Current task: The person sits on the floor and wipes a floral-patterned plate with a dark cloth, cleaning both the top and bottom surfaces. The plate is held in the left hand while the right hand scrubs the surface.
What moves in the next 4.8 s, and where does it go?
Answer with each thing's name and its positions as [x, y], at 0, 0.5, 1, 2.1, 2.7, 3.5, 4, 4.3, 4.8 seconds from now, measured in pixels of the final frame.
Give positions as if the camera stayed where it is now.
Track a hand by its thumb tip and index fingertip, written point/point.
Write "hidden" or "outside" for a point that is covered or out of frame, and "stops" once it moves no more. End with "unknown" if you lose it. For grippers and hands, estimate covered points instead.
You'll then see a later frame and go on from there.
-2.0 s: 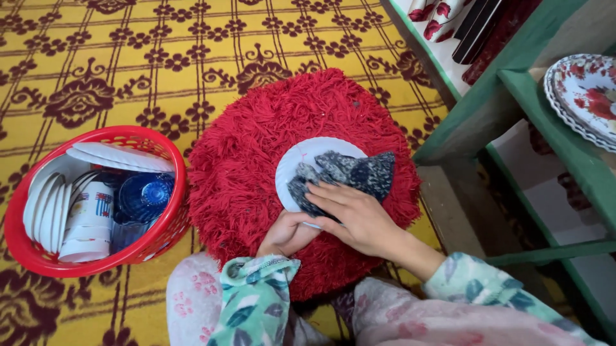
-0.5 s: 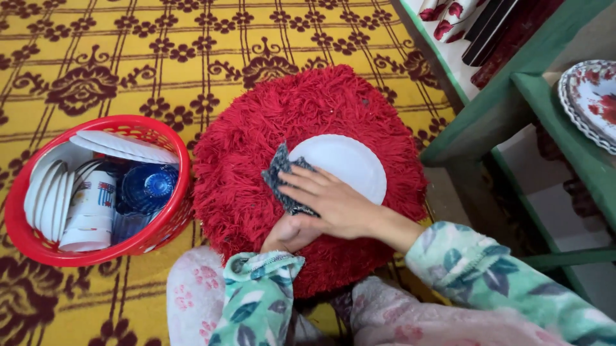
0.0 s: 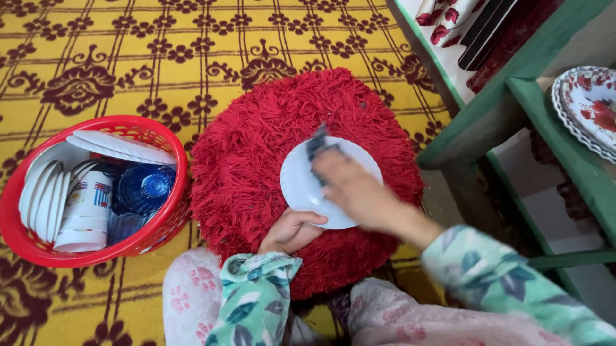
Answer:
dark speckled cloth: [321, 152] [341, 140] [299, 170] [348, 149] [362, 138] [358, 142] [311, 178] [347, 144] [309, 184]
left hand: [328, 218]/[332, 185] [327, 222]/[336, 190] [323, 221]/[331, 191] [328, 224]/[335, 187] [330, 224]/[336, 189] [329, 222]/[337, 189] [326, 221]/[331, 195] [331, 221]/[337, 188] [324, 223]/[329, 198]
right hand: [324, 191]/[314, 164] [346, 164]/[335, 147] [319, 186]/[299, 179] [340, 172]/[347, 167] [357, 154]/[362, 151] [349, 160]/[357, 155] [308, 200]/[314, 196] [338, 163]/[345, 158] [304, 205]/[313, 202]

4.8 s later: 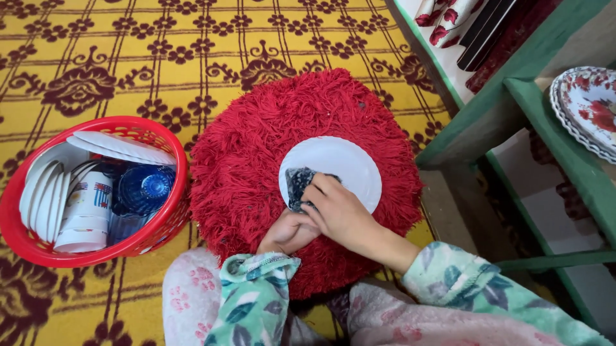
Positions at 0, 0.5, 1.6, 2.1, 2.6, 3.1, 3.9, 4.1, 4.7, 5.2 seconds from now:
dark speckled cloth: [306, 185] [353, 149] [326, 177] [359, 149] [318, 181] [360, 153] [361, 147] [340, 166] [360, 150] [326, 168]
left hand: [321, 224]/[327, 200] [326, 224]/[333, 189] [325, 223]/[331, 191] [328, 223]/[335, 189] [323, 222]/[328, 194] [328, 224]/[334, 189] [327, 224]/[334, 189] [329, 223]/[335, 189] [328, 224]/[334, 191] [325, 224]/[331, 191]
right hand: [301, 206]/[309, 204] [345, 165]/[353, 164] [320, 197]/[324, 195] [347, 164]/[356, 162] [309, 204]/[317, 203] [349, 170]/[357, 170] [348, 164]/[356, 163] [330, 186]/[335, 184] [348, 166]/[355, 167] [317, 186]/[324, 185]

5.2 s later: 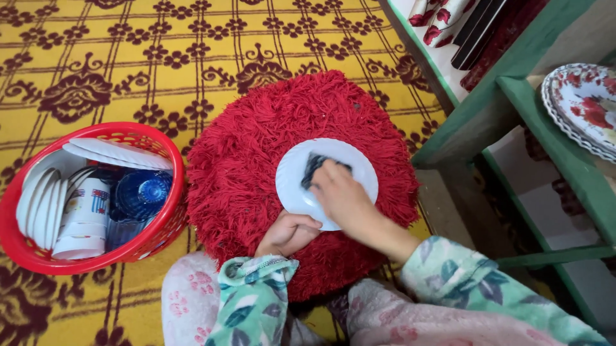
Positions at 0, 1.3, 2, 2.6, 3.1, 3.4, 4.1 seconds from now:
dark speckled cloth: [321, 169] [341, 163] [353, 154] [336, 160] [325, 189] [332, 171] [319, 189]
right hand: [312, 187]/[319, 186] [332, 184]/[339, 182] [343, 172]/[351, 172] [327, 179]/[334, 175] [318, 217]/[320, 209] [324, 189]/[329, 188] [317, 216]/[318, 212]

